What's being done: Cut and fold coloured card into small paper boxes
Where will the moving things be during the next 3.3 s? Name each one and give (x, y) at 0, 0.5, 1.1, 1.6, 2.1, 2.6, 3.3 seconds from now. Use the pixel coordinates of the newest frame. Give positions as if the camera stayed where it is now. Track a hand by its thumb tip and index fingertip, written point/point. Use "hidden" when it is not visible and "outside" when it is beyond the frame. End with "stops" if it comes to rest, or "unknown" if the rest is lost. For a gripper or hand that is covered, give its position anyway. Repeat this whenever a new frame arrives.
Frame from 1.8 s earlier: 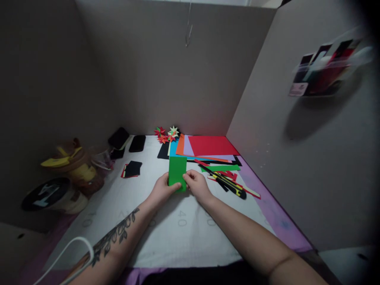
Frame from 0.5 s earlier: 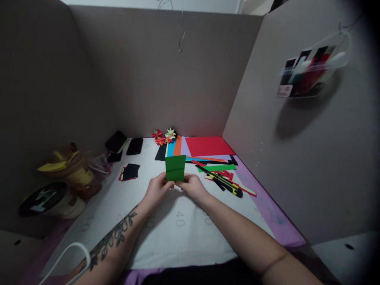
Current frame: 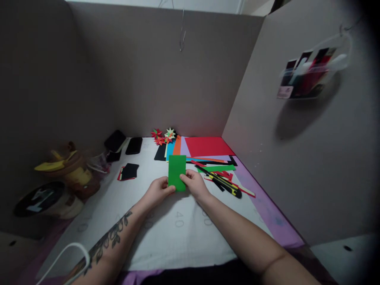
folded green card: (177, 173) (176, 177) (176, 178) (178, 180) (181, 187) (180, 187) (178, 183)
left hand: (177, 187)/(174, 185) (172, 178)/(170, 182) (171, 181)/(170, 184) (171, 181)/(171, 181) (168, 182)/(170, 180) (168, 180)/(170, 179) (175, 187)/(169, 179)

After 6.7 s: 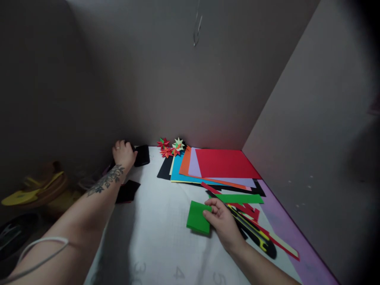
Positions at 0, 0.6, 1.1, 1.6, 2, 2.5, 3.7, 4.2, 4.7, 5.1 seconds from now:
folded green card: (199, 218) (198, 217) (198, 217) (198, 216) (187, 225) (181, 232) (184, 224) (187, 230) (186, 232) (187, 226)
black phone: (129, 149) (126, 145) (127, 153) (124, 158) stops
left hand: (135, 151)/(129, 144) (137, 148)/(130, 139) (135, 158)/(124, 149) (137, 161)/(136, 153) (180, 215)/(185, 210) (180, 220)/(181, 223) (177, 224)/(174, 217) (179, 230)/(177, 221) (178, 224)/(176, 224) (183, 231)/(178, 222)
right hand: (203, 210)/(206, 205) (202, 210)/(205, 206) (202, 210)/(205, 205) (202, 209)/(206, 203) (190, 221)/(195, 210) (187, 226)/(188, 210) (195, 219)/(197, 221) (197, 222)/(202, 228) (195, 222)/(200, 229) (195, 218)/(202, 227)

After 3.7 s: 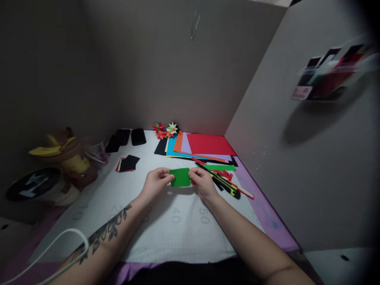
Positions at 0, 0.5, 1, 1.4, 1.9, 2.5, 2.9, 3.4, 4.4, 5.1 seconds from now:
black card square: (130, 162) (130, 162) (130, 162) (130, 162) (130, 162) (133, 161) (134, 155) (178, 176) (176, 177) (175, 179)
left hand: (175, 176)/(172, 174) (177, 179)/(174, 176) (176, 175)/(174, 179) (180, 181)/(175, 178) (176, 177)/(171, 175) (133, 161)/(131, 152) (133, 153)/(131, 147) (178, 172)/(169, 175) (175, 180)/(175, 179) (171, 181)/(167, 184)
right hand: (188, 172)/(189, 176) (190, 175)/(193, 179) (188, 176)/(191, 180) (188, 173)/(193, 180) (183, 176)/(186, 181) (183, 178)/(186, 183) (186, 176)/(184, 176) (185, 175)/(182, 171) (184, 174)/(180, 170) (182, 176)/(179, 166)

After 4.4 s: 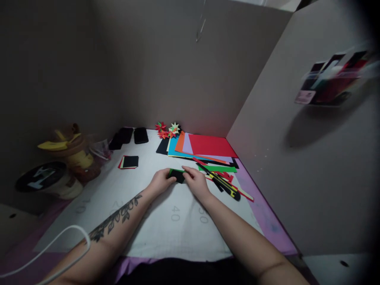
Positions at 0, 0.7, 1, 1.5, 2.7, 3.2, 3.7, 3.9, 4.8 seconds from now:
folded green card: (177, 171) (176, 171) (177, 172) (181, 163) (181, 165) (183, 171) (183, 172) (181, 173) (185, 167)
black card square: (177, 177) (176, 178) (176, 178) (179, 172) (180, 173) (175, 178) (131, 160) (126, 159) (126, 159)
left hand: (176, 179)/(176, 178) (172, 180)/(168, 182) (172, 180)/(168, 182) (178, 178)/(175, 177) (177, 179)/(177, 178) (177, 177)/(176, 169) (134, 156)/(128, 147) (176, 178)/(174, 165) (179, 176)/(177, 173)
right hand: (185, 174)/(181, 169) (183, 175)/(180, 165) (182, 176)/(183, 164) (184, 173)/(185, 170) (184, 174)/(184, 175) (182, 176)/(188, 179) (187, 172)/(190, 176) (185, 173)/(188, 177) (190, 171)/(198, 166)

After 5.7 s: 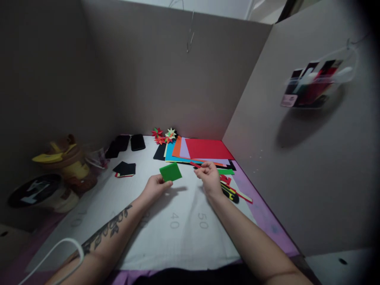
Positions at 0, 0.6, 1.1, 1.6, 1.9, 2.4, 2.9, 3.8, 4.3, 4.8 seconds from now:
folded green card: (170, 173) (179, 185) (175, 191) (175, 178) (175, 183) (175, 184) (166, 174) (166, 180) (166, 185) (167, 180)
yellow and black utility knife: (226, 191) (226, 191) (226, 191) (226, 191) (226, 191) (226, 191) (217, 185) (200, 174) (192, 184) (192, 184)
left hand: (174, 183)/(171, 186) (176, 182)/(177, 184) (173, 183)/(173, 188) (166, 173)/(167, 176) (169, 177)/(169, 182) (170, 181)/(169, 178) (162, 174)/(159, 169) (163, 176)/(161, 168) (162, 182)/(163, 172) (166, 183)/(167, 169)
right hand: (195, 170)/(202, 167) (181, 184)/(182, 178) (180, 186)/(178, 190) (178, 187)/(177, 181) (183, 186)/(180, 186) (181, 189)/(179, 179) (206, 176)/(203, 172) (202, 179)/(197, 172) (194, 185)/(187, 180) (193, 185)/(187, 181)

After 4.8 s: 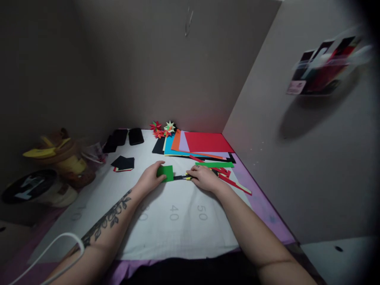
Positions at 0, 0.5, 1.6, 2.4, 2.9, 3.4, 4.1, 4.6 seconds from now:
yellow and black utility knife: (191, 177) (191, 177) (190, 175) (185, 177) (185, 179) (188, 183) (186, 184) (181, 186)
left hand: (165, 177)/(166, 163) (170, 181)/(176, 176) (167, 172)/(170, 174) (166, 172)/(170, 170) stops
right hand: (193, 178)/(186, 175) (193, 178)/(186, 175) (191, 176)/(184, 173) (184, 178)/(178, 175) (185, 179)/(180, 177) (189, 183)/(184, 180) (186, 187)/(181, 182) (181, 188)/(176, 184)

